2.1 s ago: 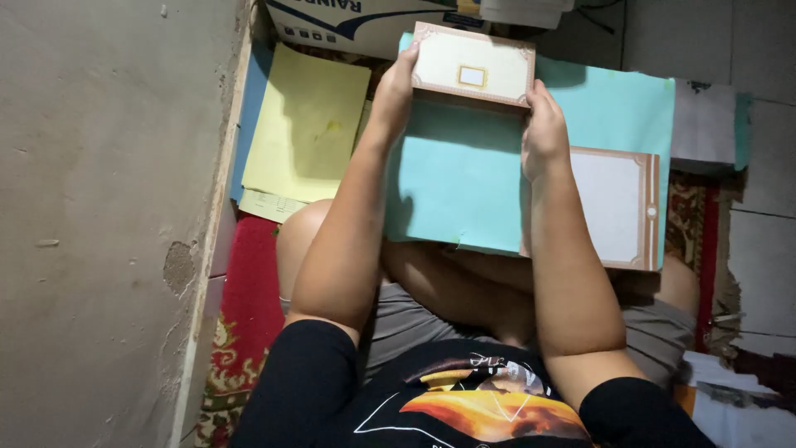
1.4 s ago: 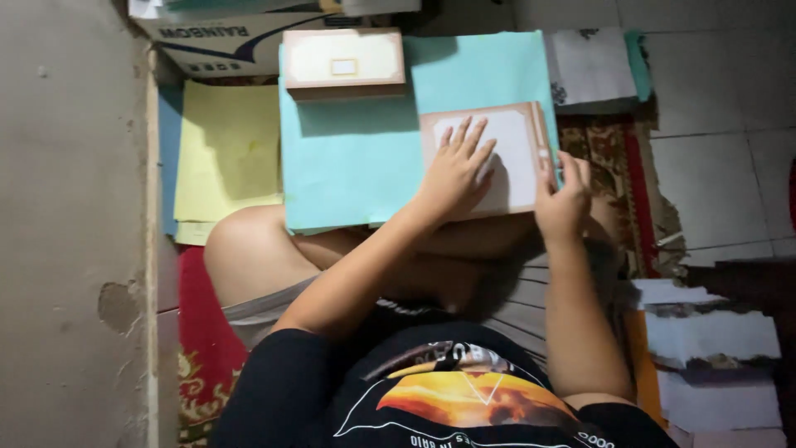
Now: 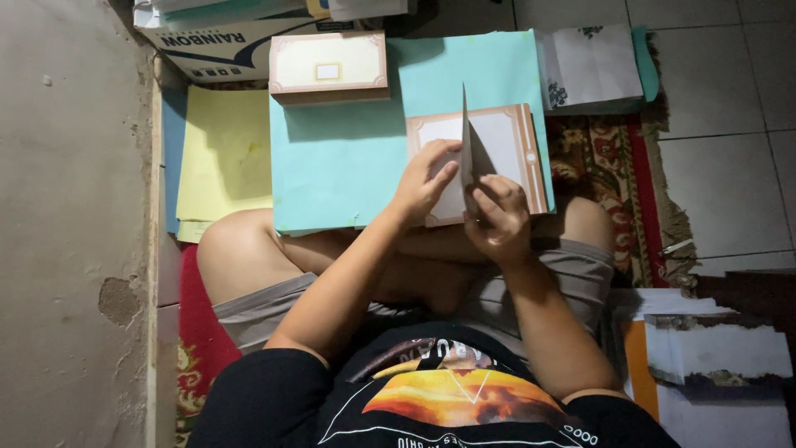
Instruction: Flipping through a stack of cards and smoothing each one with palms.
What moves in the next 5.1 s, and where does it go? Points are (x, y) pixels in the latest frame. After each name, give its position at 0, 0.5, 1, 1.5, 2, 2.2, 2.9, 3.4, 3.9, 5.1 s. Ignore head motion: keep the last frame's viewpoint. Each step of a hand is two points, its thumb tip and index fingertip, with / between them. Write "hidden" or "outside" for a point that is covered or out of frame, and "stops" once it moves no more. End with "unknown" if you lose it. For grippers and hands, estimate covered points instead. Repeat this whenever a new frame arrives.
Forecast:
cream card with brown border: (463, 162) (460, 162) (443, 169) stops
left hand: (456, 166)/(465, 148) (454, 162)/(459, 168) (418, 142)/(412, 116) (470, 157)/(470, 119) (464, 161)/(465, 121) (463, 157)/(462, 119) (458, 155)/(458, 119) (457, 157)/(456, 118) (469, 168)/(474, 132) (461, 163)/(457, 125)
right hand: (462, 211)/(472, 192) (461, 234)/(469, 183) (473, 197)/(465, 187) (482, 200)/(472, 189) (474, 168)/(466, 129) (483, 201)/(473, 163) (483, 207)/(476, 168) (479, 182)/(476, 147) (478, 197)/(476, 159) (475, 172)/(463, 137)

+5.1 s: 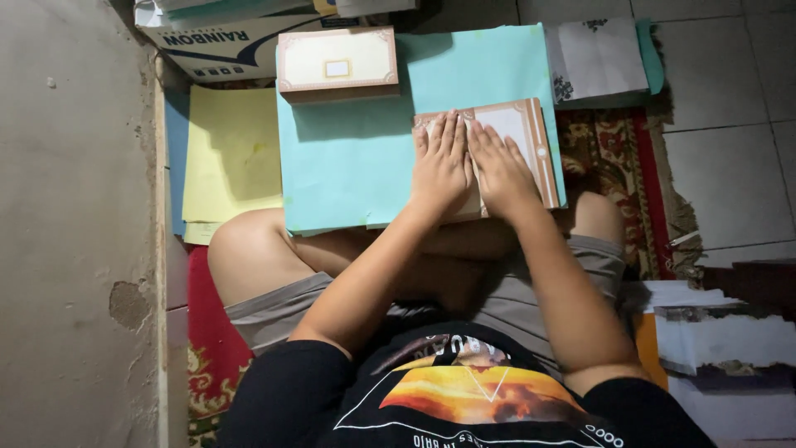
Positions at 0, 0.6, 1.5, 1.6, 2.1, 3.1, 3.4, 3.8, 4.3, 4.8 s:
cream card with brown border: (448, 167) (447, 168) (444, 170) (443, 170) (443, 170) (383, 174) (350, 166) stops
left hand: (467, 157)/(461, 120) (479, 139)/(471, 104) (466, 167)/(457, 129) (468, 167)/(458, 129) (467, 166)/(459, 129) (402, 201)/(423, 168) (416, 216)/(399, 172) (488, 181)/(482, 145) (486, 182)/(479, 137) (486, 165)/(484, 148)
right hand: (481, 166)/(468, 131) (488, 204)/(484, 168) (480, 191)/(474, 153) (480, 188)/(474, 151) (480, 174)/(475, 138) (498, 168)/(493, 140) (500, 174)/(497, 142) (499, 173)/(492, 144) (521, 175)/(546, 148) (492, 197)/(486, 168)

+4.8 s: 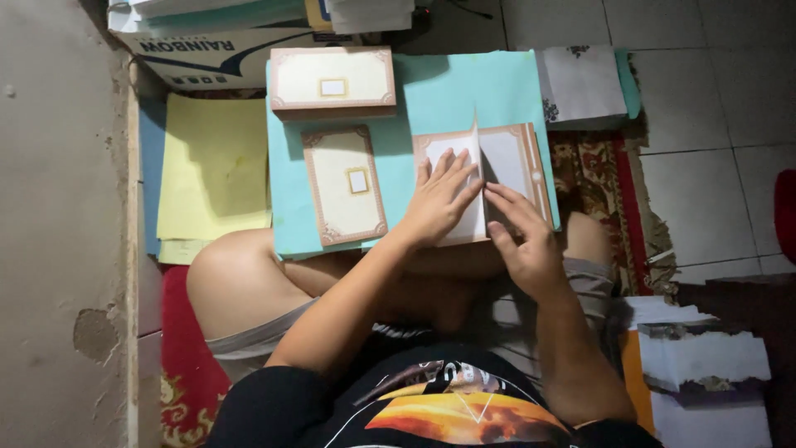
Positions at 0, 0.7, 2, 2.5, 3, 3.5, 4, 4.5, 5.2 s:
cream card with brown border: (473, 180) (469, 183) (449, 189) (444, 182) stops
left hand: (480, 187)/(474, 167) (468, 177)/(477, 167) (438, 182)/(415, 132) (475, 164)/(476, 129) (461, 163)/(459, 124) (459, 162)/(457, 127) (458, 167)/(456, 126) stops
right hand: (489, 224)/(482, 193) (504, 214)/(497, 187) (477, 203)/(475, 172) (480, 203)/(474, 172) (470, 168)/(468, 134) (475, 193)/(465, 157) (468, 177)/(463, 139) (483, 196)/(467, 160) (484, 186)/(470, 149)

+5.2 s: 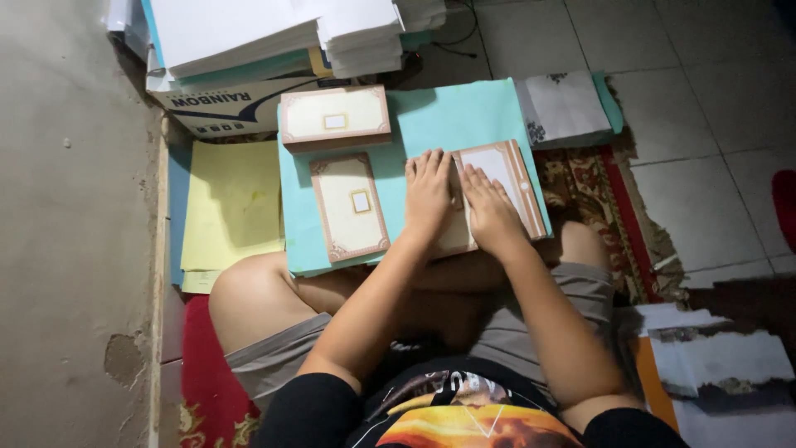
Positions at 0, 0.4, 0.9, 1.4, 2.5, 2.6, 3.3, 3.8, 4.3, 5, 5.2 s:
cream card with brown border: (438, 205) (436, 205) (435, 204) (433, 205) (433, 202) (435, 200) (436, 197) (386, 185) (355, 201) stops
left hand: (452, 193)/(447, 153) (453, 183)/(447, 152) (462, 174)/(451, 147) (466, 204)/(463, 172) (458, 177)/(454, 147) (462, 194)/(463, 160) (469, 244)/(469, 215) (411, 229)/(430, 207) (449, 229)/(449, 202) (471, 209)/(463, 173) (469, 212)/(465, 174)
right hand: (475, 205)/(460, 172) (474, 213)/(466, 182) (471, 225)/(467, 194) (471, 229)/(465, 194) (471, 209)/(463, 180) (470, 206)/(465, 175) (486, 195)/(477, 172) (490, 194)/(483, 167) (483, 198)/(483, 173) (517, 196)/(523, 180) (525, 199)/(527, 188)

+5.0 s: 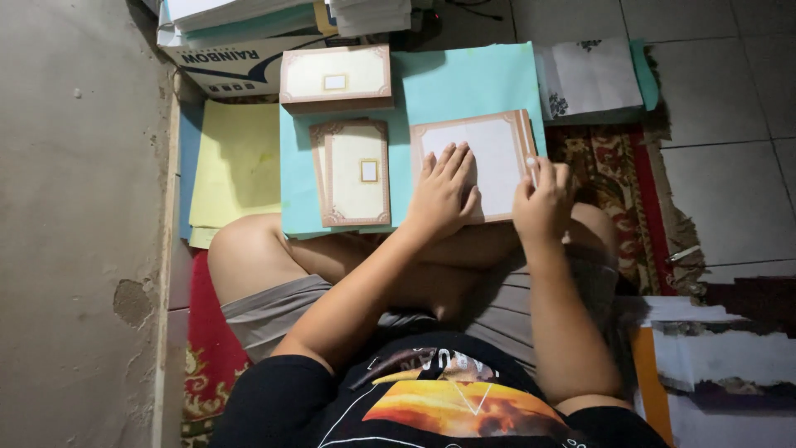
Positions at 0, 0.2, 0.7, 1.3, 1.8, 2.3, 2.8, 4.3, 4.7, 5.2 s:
cream card with brown border: (473, 168) (471, 169) (462, 167) (462, 162) (450, 166) (440, 173) stops
left hand: (476, 190)/(471, 151) (474, 193)/(473, 153) (460, 173)/(473, 150) (466, 175)/(475, 156) (433, 164)/(447, 139) (458, 166)/(462, 133) (455, 169)/(453, 131) (460, 157)/(451, 122) stops
right hand: (527, 180)/(535, 163) (535, 183)/(538, 172) (462, 215)/(468, 182) (490, 214)/(513, 178) (468, 202)/(467, 175) (475, 203)/(467, 186) (471, 157)/(456, 127) (478, 192)/(469, 156) (477, 193)/(467, 158) (465, 165)/(457, 132)

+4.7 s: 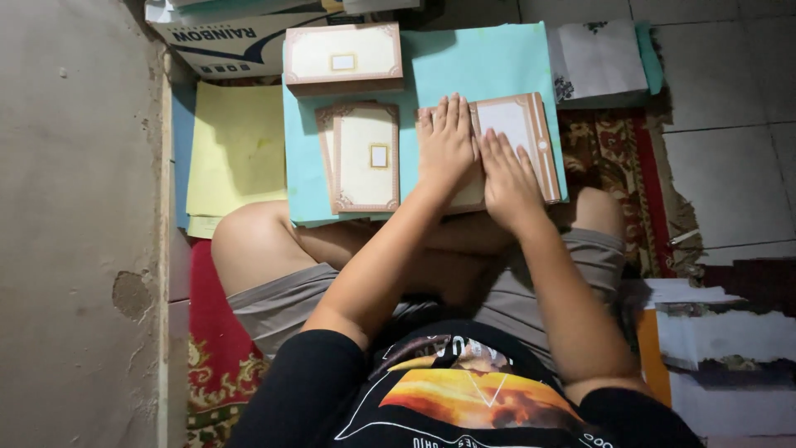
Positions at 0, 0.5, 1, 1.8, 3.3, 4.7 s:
cream card with brown border: (449, 159) (449, 159) (452, 161) (451, 157) (366, 157) (361, 149)
left hand: (473, 137)/(462, 100) (472, 142)/(463, 101) (470, 137)/(464, 101) (481, 137)/(476, 104) (419, 213)/(411, 176) (495, 164)/(489, 124)
right hand: (491, 174)/(481, 138) (478, 146)/(470, 111) (496, 195)/(484, 155) (493, 191)/(487, 154) (492, 142)/(496, 100) (547, 133)/(552, 121)

